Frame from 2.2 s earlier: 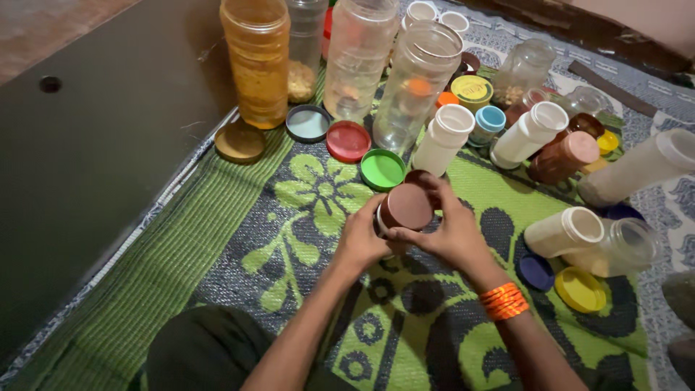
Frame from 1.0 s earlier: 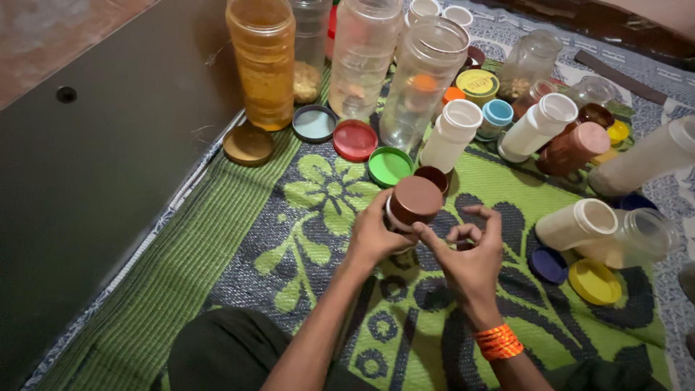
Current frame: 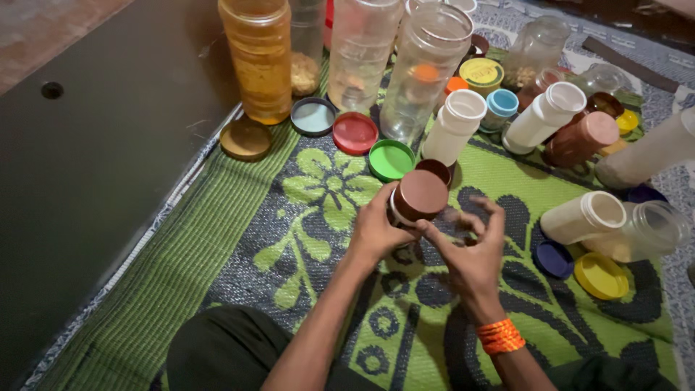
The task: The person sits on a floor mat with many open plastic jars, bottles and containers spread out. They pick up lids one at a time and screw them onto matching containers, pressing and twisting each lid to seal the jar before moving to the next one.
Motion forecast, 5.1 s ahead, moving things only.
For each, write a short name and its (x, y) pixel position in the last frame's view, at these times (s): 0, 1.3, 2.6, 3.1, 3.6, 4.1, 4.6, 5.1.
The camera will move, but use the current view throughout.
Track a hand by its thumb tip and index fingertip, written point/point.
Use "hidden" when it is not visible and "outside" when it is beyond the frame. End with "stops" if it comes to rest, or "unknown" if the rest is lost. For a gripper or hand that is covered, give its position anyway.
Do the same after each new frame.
left hand: (423, 233)/(401, 183) (427, 227)/(402, 182) (418, 224)/(411, 190) (429, 229)/(419, 192) (424, 221)/(415, 189) (427, 218)/(425, 198) (426, 219)/(419, 191) (421, 221)/(417, 186)
right hand: (422, 229)/(467, 200) (426, 222)/(469, 200) (397, 218)/(398, 184) (411, 229)/(391, 198) (397, 219)/(392, 197) (389, 203)/(404, 177) (419, 183)/(438, 178) (398, 206)/(398, 179)

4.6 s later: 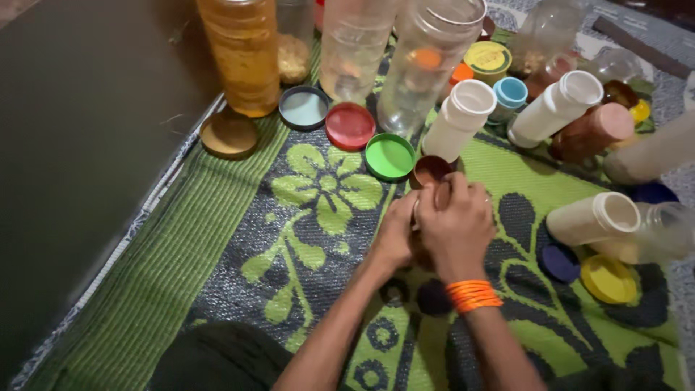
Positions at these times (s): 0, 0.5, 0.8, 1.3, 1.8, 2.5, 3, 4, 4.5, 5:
large brown lid: (441, 202) (423, 207) (423, 203) (423, 213) (439, 209) (432, 216) (436, 206) (430, 208) (431, 203) (424, 212)
brown jar with white label: (422, 220) (406, 226) (405, 226) (402, 224) (416, 224) (414, 230) (415, 222) (412, 223) hidden hidden
left hand: (433, 228)/(425, 198) (426, 228)/(421, 191) (424, 236)/(416, 201) (425, 235)/(415, 198) (428, 218)/(424, 194) (437, 238)/(426, 196) (423, 217)/(420, 197) (428, 223)/(419, 197) (423, 220)/(417, 191) (434, 234)/(423, 194)
right hand: (426, 189)/(447, 184) (404, 216)/(404, 186) (399, 197)/(412, 182) (406, 231)/(395, 193) (417, 208)/(430, 180) (421, 238)/(420, 189) (410, 204)/(441, 180) (412, 218)/(419, 184) (410, 196)/(439, 186) (415, 233)/(399, 200)

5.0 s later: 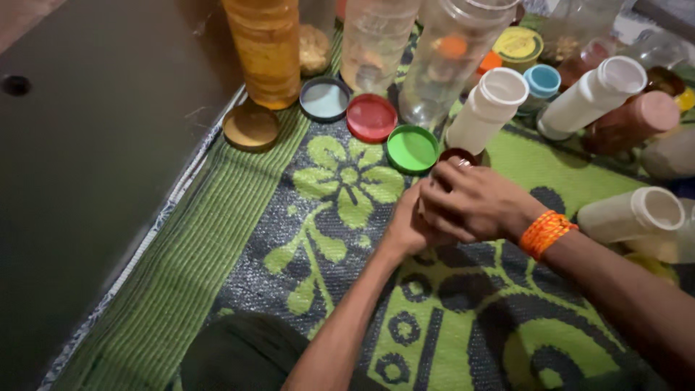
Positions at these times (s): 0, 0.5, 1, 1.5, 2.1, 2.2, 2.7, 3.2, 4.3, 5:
large brown lid: (447, 203) (445, 192) (461, 207) (455, 203) (462, 198) (462, 198) (454, 204) (460, 203) outside outside
brown jar with white label: hidden hidden (442, 220) hidden hidden hidden (428, 216) hidden outside outside
left hand: (457, 226)/(446, 184) (454, 211)/(444, 183) (461, 237)/(446, 185) (451, 214)/(446, 185) (443, 199)/(442, 189) (439, 199)/(444, 189) (453, 228)/(445, 181) (448, 229)/(440, 189) outside outside
right hand: (437, 224)/(421, 190) (409, 194)/(427, 152) (462, 164)/(477, 201) (431, 192)/(449, 169) (430, 198)/(452, 168) (422, 210)/(428, 188) (429, 229)/(427, 178) (429, 211)/(450, 164) outside outside

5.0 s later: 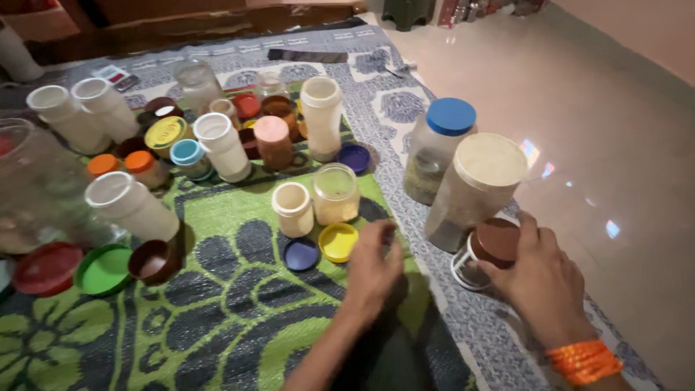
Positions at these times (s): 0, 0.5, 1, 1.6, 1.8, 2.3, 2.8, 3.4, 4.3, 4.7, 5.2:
dark blue lid: (301, 254) (302, 259) (294, 243) (291, 206) (270, 220) (196, 297) (210, 298) (201, 307) (168, 315) (174, 313) (178, 313)
small cream jar: (293, 209) (293, 209) (293, 209) (293, 220) (273, 233) (217, 307) (207, 319) (203, 348) (180, 324) (191, 318) (198, 319)
left hand: (396, 244)/(392, 228) (306, 273)/(266, 240) (291, 244)/(289, 248) (300, 225)/(272, 193) (277, 248)/(253, 218) (213, 330)/(187, 288) (194, 339)/(183, 283) (168, 374)/(194, 314) (157, 357)/(150, 312) (174, 353)/(160, 301) (179, 351)/(164, 305)
right hand: (475, 264)/(522, 218) (333, 265)/(337, 232) (303, 273)/(278, 223) (290, 224)/(264, 182) (272, 244)/(245, 206) (191, 326)/(163, 292) (202, 335)/(171, 301) (193, 336)/(155, 307) (135, 344)/(132, 289) (155, 339)/(134, 297) (143, 353)/(150, 295)

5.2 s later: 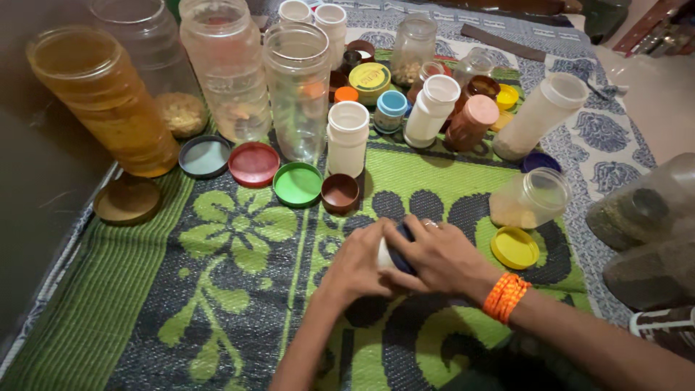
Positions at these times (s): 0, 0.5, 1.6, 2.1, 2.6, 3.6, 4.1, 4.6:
dark blue lid: (404, 249) (406, 257) (640, 216) (647, 223) (638, 233) stops
small cream jar: (389, 258) (392, 267) (606, 220) (608, 241) stops
yellow lid: (515, 248) (515, 248) (515, 248) (515, 248) (515, 254) (384, 235) stops
short clear jar: (530, 199) (530, 199) (530, 199) (530, 199) (528, 208) (370, 249) (375, 253) (376, 253)
left hand: (399, 283)/(392, 236) (399, 287)/(390, 244) (434, 280)/(428, 219) (473, 247)/(472, 211) (554, 220)/(533, 175) (383, 274)/(360, 216) (381, 276)/(363, 217) (388, 269)/(368, 219)
right hand: (385, 272)/(390, 223) (393, 279)/(390, 234) (622, 234)/(653, 184) (620, 239)/(634, 207) (531, 276)/(535, 259) (403, 209)/(401, 207) (396, 264)/(364, 207) (374, 267)/(371, 211)

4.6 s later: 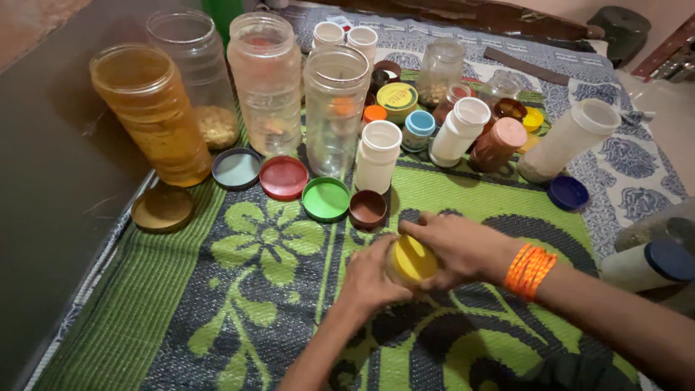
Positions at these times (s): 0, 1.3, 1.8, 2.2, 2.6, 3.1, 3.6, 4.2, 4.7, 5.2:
yellow lid: (415, 258) (405, 260) (426, 260) (631, 299) outside outside outside outside outside hidden
short clear jar: (400, 270) (393, 271) (412, 271) (580, 295) outside (694, 345) outside outside (668, 350) hidden
left hand: (420, 290)/(399, 238) (412, 283)/(394, 236) (410, 275)/(407, 234) (559, 320)/(568, 251) (655, 342)/(667, 312) (634, 336)/(644, 314) (627, 337)/(631, 324) (583, 310)/(580, 288) (326, 238)/(320, 230) (335, 232)/(331, 192)
right hand: (409, 287)/(405, 231) (400, 285)/(391, 237) (406, 280)/(415, 232) (588, 328)/(599, 247) (691, 358)/outside (681, 354)/outside outside (680, 339)/outside (411, 239)/(430, 202) (344, 225)/(381, 196)

